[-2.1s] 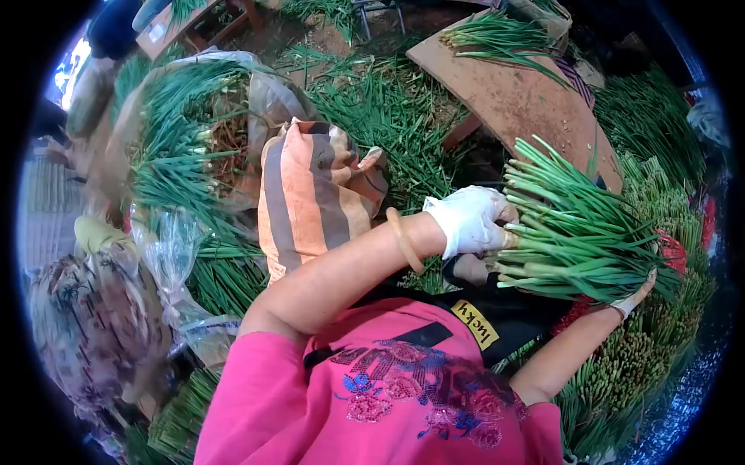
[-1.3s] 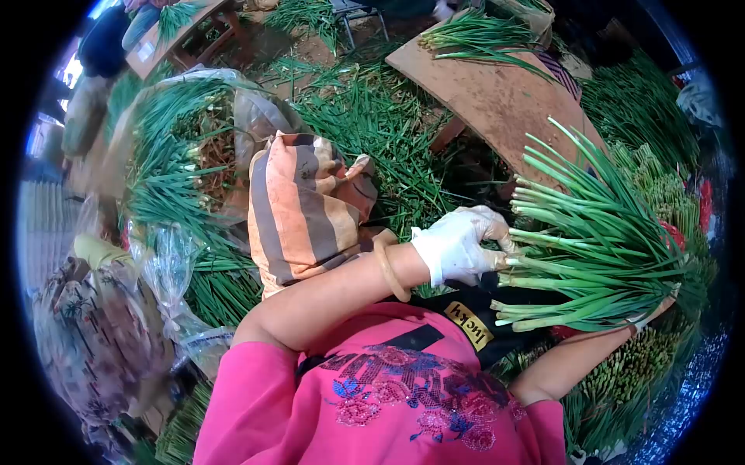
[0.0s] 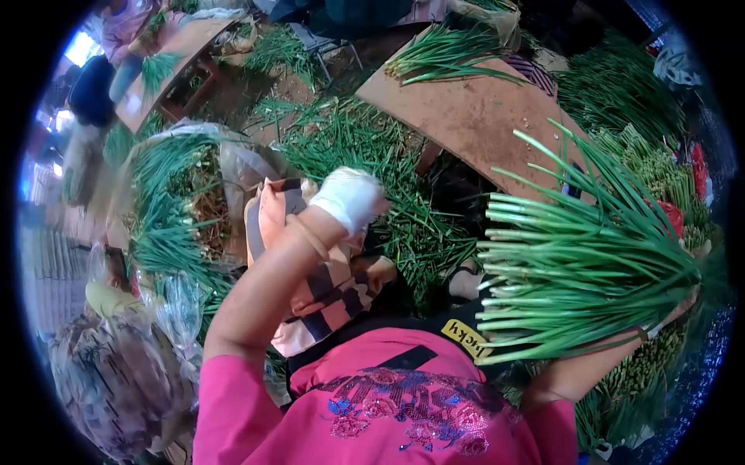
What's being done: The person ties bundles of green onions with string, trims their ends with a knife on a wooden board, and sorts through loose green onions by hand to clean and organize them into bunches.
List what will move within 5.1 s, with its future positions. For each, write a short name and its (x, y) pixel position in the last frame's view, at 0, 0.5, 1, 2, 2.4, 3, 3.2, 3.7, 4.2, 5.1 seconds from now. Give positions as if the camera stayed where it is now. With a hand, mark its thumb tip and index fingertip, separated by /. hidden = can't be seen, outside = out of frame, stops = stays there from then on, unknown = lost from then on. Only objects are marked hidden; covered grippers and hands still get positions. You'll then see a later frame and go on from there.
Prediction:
large bunch of cleaned green onions: (588, 265) (553, 269) (558, 180) (510, 122) (515, 129) (517, 123) (520, 119) (510, 126) (511, 121) (512, 115)
small bunch of cleaned green onions: (442, 55) (444, 49) (458, 51) (461, 87) hidden hidden hidden hidden hidden hidden
left hand: (378, 209)/(367, 207) (410, 63)/(394, 31) (421, 69)/(422, 40) (457, 113)/(448, 73) (457, 123)/(440, 85) (476, 126)/(463, 83) (509, 141)/(509, 88) (476, 119)/(469, 84) (486, 127)/(493, 97) (486, 128)/(489, 100)
right hand: (694, 264)/(690, 235) (681, 240)/(672, 216) (625, 129)/(603, 111) (537, 181)/(537, 187) (541, 174)/(542, 184) (551, 179)/(550, 195) (559, 130)/(558, 138) (584, 91)/(581, 90) (572, 84)/(568, 82) (488, 165)/(500, 157)

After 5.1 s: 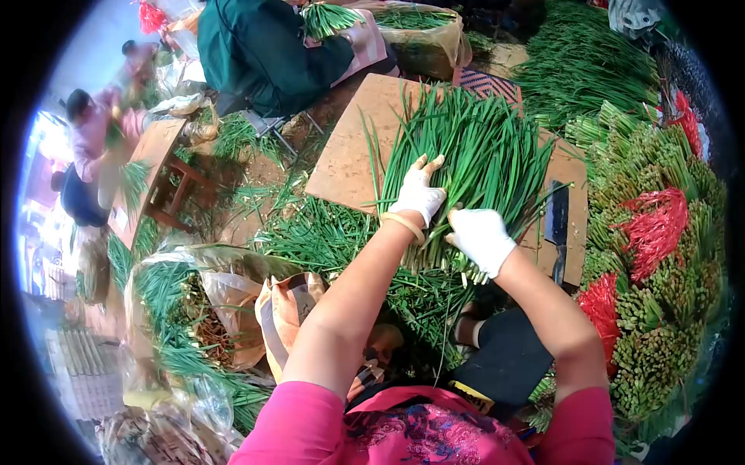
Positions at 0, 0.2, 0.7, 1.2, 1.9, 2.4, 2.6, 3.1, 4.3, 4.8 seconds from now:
large bunch of cleaned green onions: (466, 169) (468, 167) (467, 169) (461, 175) (469, 180) (465, 178) (471, 182) (470, 183) (451, 162) (454, 174)
left hand: (442, 189)/(439, 156) (454, 202)/(444, 158) (463, 213)/(437, 154) (454, 227)/(433, 167) (455, 217)/(442, 164) (443, 204)/(429, 161) (438, 202)/(428, 161) (454, 220)/(440, 169) (475, 228)/(474, 173) (477, 247)/(485, 206)
right hand: (450, 237)/(461, 224) (454, 235)/(459, 233) (455, 182)/(462, 172) (527, 125)/(528, 134) (433, 366)/(423, 361) (477, 174)/(477, 184) (527, 224)/(520, 230) (500, 144)/(498, 149) (450, 114)/(450, 117) (466, 117)/(460, 113)

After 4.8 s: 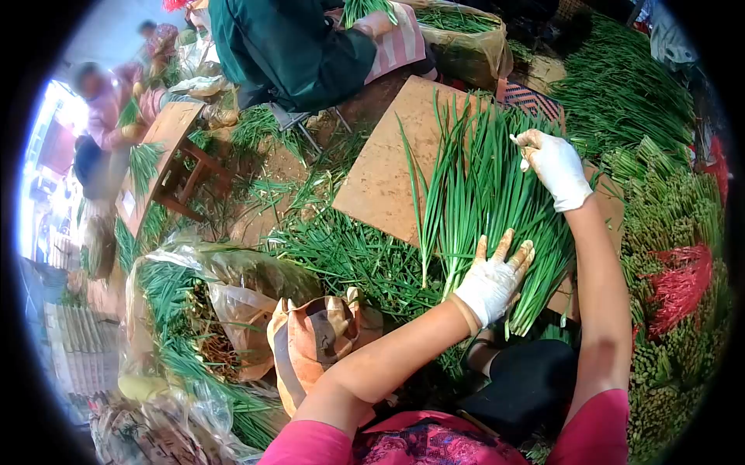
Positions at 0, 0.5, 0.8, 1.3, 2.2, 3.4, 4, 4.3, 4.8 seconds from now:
large bunch of cleaned green onions: (503, 209) (499, 206) (502, 205) (502, 209) (504, 201) (515, 262) (517, 217) (508, 200) (506, 198)
left hand: (516, 293)/(532, 251) (518, 294)/(538, 259) (519, 294)/(538, 259) (520, 294)/(538, 261) (546, 290)/(540, 216) (298, 215)/(274, 138) (472, 252)/(482, 222) (503, 270)/(514, 221) (504, 263)/(483, 200)
right hand: (528, 150)/(520, 143) (501, 126)/(497, 126) (507, 153)/(517, 153) (558, 112)/(557, 112) (689, 183)/(678, 165) (437, 340)/(439, 340) (557, 226)/(558, 229) (519, 173)/(519, 164) (550, 120)/(544, 124)

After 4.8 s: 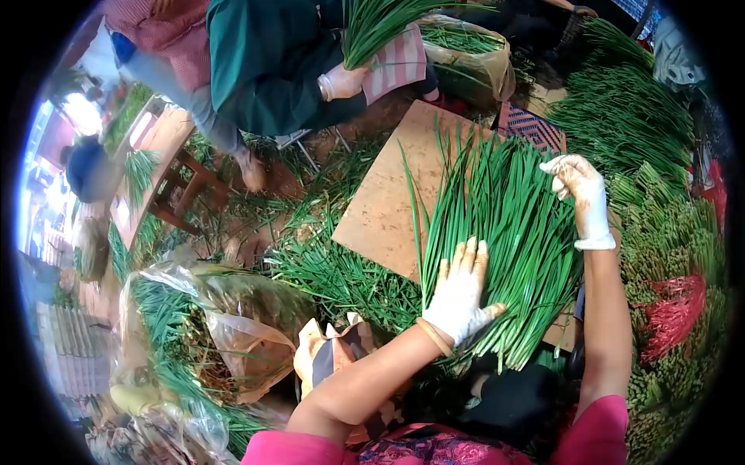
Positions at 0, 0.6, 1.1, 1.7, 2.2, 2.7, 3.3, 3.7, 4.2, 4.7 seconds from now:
left hand: (503, 305)/(487, 243) (525, 340)/(529, 282) (523, 343)/(532, 287) (519, 341)/(531, 287) (511, 329)/(514, 272) (429, 339)/(422, 269) outside/(259, 454) (267, 452)/(269, 440) (265, 441)/(267, 431) (261, 453)/(241, 430)
right hand: (560, 165)/(554, 169) (525, 226)/(525, 218) (560, 184)/(555, 185) (548, 211)/(548, 210) (589, 234)/(588, 223) (537, 444)/(519, 428) (423, 370)/(431, 366) (383, 387)/(379, 380) (393, 386)/(394, 380) (389, 370)/(381, 367)

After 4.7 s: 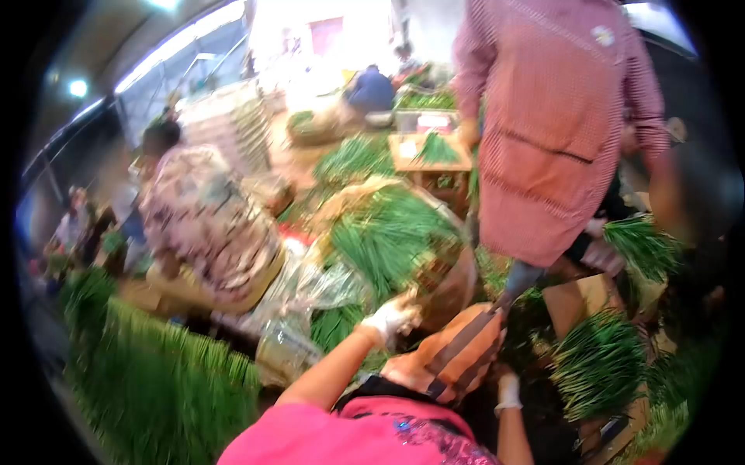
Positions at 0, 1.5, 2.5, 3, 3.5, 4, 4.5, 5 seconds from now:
bunch of untrimmed green onions: (382, 238) (382, 238) (382, 238) (382, 238) (385, 239) (388, 259) (387, 252) (381, 244)
left hand: (419, 314)/(417, 295) (394, 366)/(394, 367) (427, 336)/(431, 333) (431, 348)/(430, 349) (356, 254)/(354, 244) (348, 251)/(335, 247) (352, 248)/(336, 244) (345, 241)/(340, 239)
right hand: (497, 372)/(494, 367) (463, 386)/(471, 380) (474, 393)/(483, 394) (519, 402)/(527, 388) (498, 338)/(493, 320) (511, 210)/(506, 204) (381, 270)/(376, 270) (454, 184)/(457, 185)

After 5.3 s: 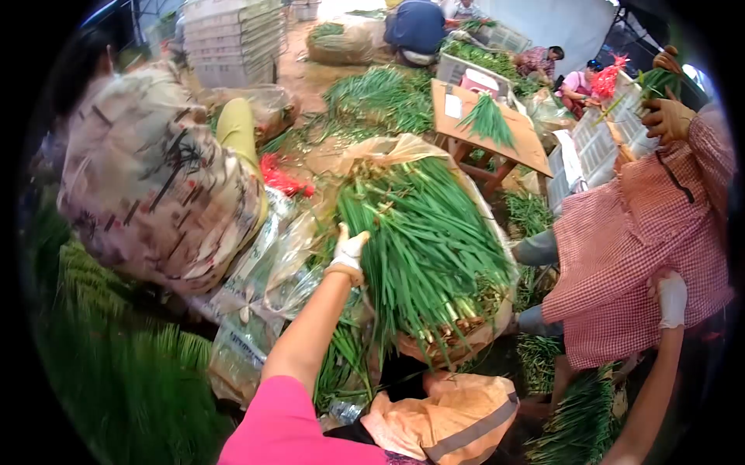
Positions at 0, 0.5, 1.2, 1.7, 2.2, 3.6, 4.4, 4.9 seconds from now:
bunch of untrimmed green onions: (407, 250) (409, 258) (404, 259) (398, 265) (398, 257) (370, 294) (370, 306) (374, 263)
left hand: (365, 230)/(355, 223) (372, 230)/(373, 228) (375, 239)/(372, 237) (369, 244)/(358, 238) (360, 256)/(349, 251) (323, 294)/(330, 293) (322, 285)/(338, 287) (350, 261)/(353, 233)
right hand: (652, 282)/(655, 280) (494, 265)/(494, 253) (426, 255)/(445, 217) (442, 227)/(444, 215) (449, 227)/(472, 207) (399, 365)/(390, 332) (358, 266)/(371, 241) (355, 218)/(373, 188)

